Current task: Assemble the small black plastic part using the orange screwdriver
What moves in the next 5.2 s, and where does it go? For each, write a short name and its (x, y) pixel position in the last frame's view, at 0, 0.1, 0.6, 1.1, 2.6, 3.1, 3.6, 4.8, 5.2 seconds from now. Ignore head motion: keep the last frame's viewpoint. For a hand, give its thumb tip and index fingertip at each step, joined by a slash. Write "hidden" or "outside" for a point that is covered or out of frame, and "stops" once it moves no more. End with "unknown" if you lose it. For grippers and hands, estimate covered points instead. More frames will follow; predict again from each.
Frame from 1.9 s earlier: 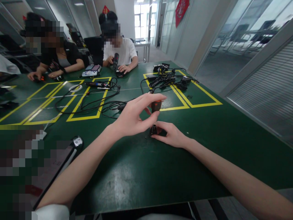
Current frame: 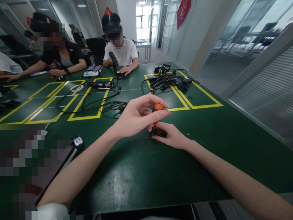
orange and black screwdriver: (157, 112) (156, 118) (155, 116) (152, 114) (154, 116) (150, 114) (152, 123) (157, 116) (159, 115)
left hand: (169, 113)/(166, 110) (166, 109)/(163, 111) (165, 103)/(160, 107) (155, 99)/(159, 105) (160, 99)/(161, 104) (168, 115)/(158, 107) (164, 121)/(176, 110) (159, 121)/(172, 103) (157, 119)/(173, 99)

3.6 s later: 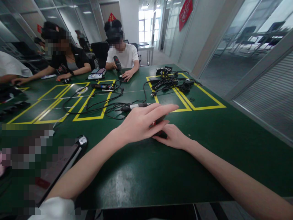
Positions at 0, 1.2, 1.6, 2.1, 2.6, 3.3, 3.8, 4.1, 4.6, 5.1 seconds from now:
orange and black screwdriver: (153, 123) (158, 116) (159, 115) (160, 116) (160, 115) (160, 115) (158, 112) (158, 114) (157, 114) (154, 114)
left hand: (165, 121)/(176, 110) (160, 121)/(172, 103) (158, 119)/(174, 100) (160, 120)/(171, 106) (158, 119)/(172, 106) (160, 119)/(171, 107) (159, 118)/(167, 103) (158, 119)/(168, 105) (157, 118)/(170, 105) (155, 101)/(158, 105)

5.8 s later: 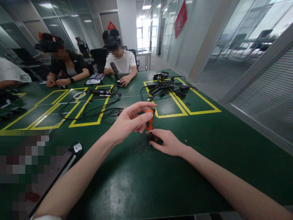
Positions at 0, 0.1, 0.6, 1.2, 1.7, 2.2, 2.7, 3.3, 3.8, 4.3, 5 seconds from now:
left hand: (154, 114)/(155, 109) (154, 113)/(154, 113) (152, 113)/(151, 110) (150, 110)/(151, 114) (152, 114)/(154, 114) (153, 114)/(155, 111) (151, 111)/(153, 111) (149, 110)/(154, 111) (148, 109)/(152, 112) stops

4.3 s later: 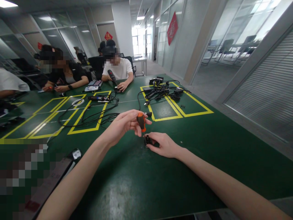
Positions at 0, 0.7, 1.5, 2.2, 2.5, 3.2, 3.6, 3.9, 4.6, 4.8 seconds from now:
left hand: (141, 112)/(147, 118) (142, 114)/(148, 117) (146, 119)/(148, 119) (146, 120)/(149, 121) (145, 118)/(147, 114) (145, 117)/(148, 115) (145, 115)/(148, 114) (143, 113)/(149, 116) (143, 114)/(147, 116) (145, 119)/(148, 110)

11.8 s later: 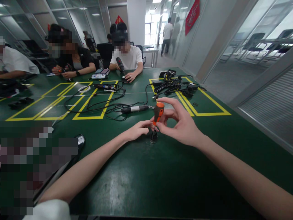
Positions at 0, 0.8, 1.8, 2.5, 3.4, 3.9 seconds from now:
orange and black screwdriver: (157, 115) (159, 113) (163, 114) (166, 112) (168, 116) (169, 120)
left hand: (147, 134)/(158, 131) (155, 143)/(154, 134) stops
right hand: (155, 125)/(154, 103) (156, 115)/(158, 97) (158, 120)/(156, 104) (159, 117)/(160, 114) (159, 127)/(161, 125) (158, 127)/(161, 123)

